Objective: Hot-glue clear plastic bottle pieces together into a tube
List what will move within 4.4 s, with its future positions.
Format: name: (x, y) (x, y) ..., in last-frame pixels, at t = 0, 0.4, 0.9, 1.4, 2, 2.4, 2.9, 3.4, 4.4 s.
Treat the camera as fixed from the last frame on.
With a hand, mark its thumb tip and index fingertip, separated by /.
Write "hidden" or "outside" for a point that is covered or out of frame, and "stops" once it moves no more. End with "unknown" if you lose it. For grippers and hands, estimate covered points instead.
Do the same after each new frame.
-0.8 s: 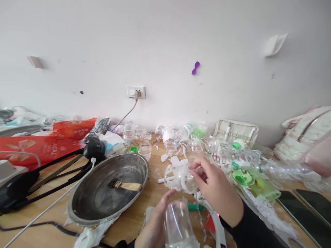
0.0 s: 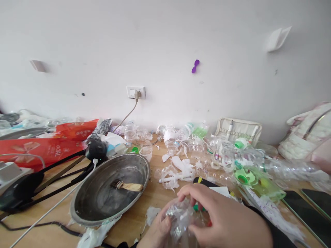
clear plastic bottle tube: (181, 233) (180, 229) (179, 229) (178, 225) (176, 220) (178, 215) (180, 222) stops
clear plastic bottle ring: (180, 209) (179, 203) (178, 204) (178, 203) (173, 192) (168, 189) (177, 193) (179, 195) (180, 195)
left hand: (168, 214)/(183, 203) (170, 204)/(181, 205) (168, 202)/(183, 209) unknown
right hand: (199, 231)/(182, 210) (188, 199)/(174, 200) (187, 198)/(178, 201) (185, 197)/(176, 203) (184, 198)/(181, 188) (179, 219)/(181, 180) (238, 165)/(235, 161) (223, 164)/(223, 162) (211, 154)/(213, 153)

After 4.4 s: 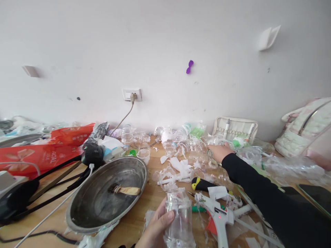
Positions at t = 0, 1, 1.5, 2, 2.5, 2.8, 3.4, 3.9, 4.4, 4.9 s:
clear plastic bottle tube: (179, 222) (184, 229) (184, 230) (178, 223) (182, 225) stops
small clear plastic bottle piece: (212, 152) (183, 200) (182, 195) (217, 154) (182, 194) (180, 195) (180, 193) (180, 192) stops
left hand: (173, 211)/(179, 192) (180, 239)/(189, 204) (179, 232)/(186, 198) (171, 201)/(182, 198) (178, 212)/(185, 205) (176, 208)/(185, 206) (177, 209)/(186, 205) (178, 212)/(187, 208) (178, 213)/(185, 204) (179, 218)/(184, 199)
right hand: (208, 153)/(211, 152) (185, 193)/(174, 181) (177, 202)/(176, 196) (219, 158)/(215, 147) (187, 194)/(189, 201) (186, 195)/(187, 199) (186, 193)/(185, 197) (187, 190)/(185, 194) (187, 187)/(187, 193) (187, 187)/(186, 192)

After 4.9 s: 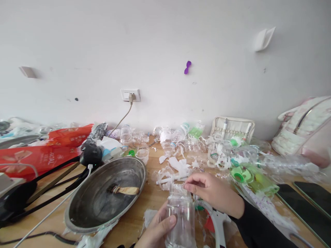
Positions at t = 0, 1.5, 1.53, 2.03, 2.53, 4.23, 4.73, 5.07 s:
clear plastic bottle tube: (180, 223) (177, 220) (176, 219) (171, 214) (170, 214) (178, 215) (177, 215) (178, 210)
small clear plastic bottle piece: (178, 189) (178, 190) (177, 188) (169, 181) (169, 179) hidden hidden hidden
left hand: (177, 216)/(182, 198) (171, 215)/(178, 194) (170, 215)/(176, 193) (166, 205)/(172, 187) (161, 195)/(173, 188) (157, 189)/(164, 181) (157, 189)/(171, 187) (154, 190)/(166, 181)
right hand: (185, 185)/(184, 190) (184, 185)/(180, 191) (183, 185)/(177, 188) (177, 192)/(174, 176) (177, 189)/(176, 175) unknown

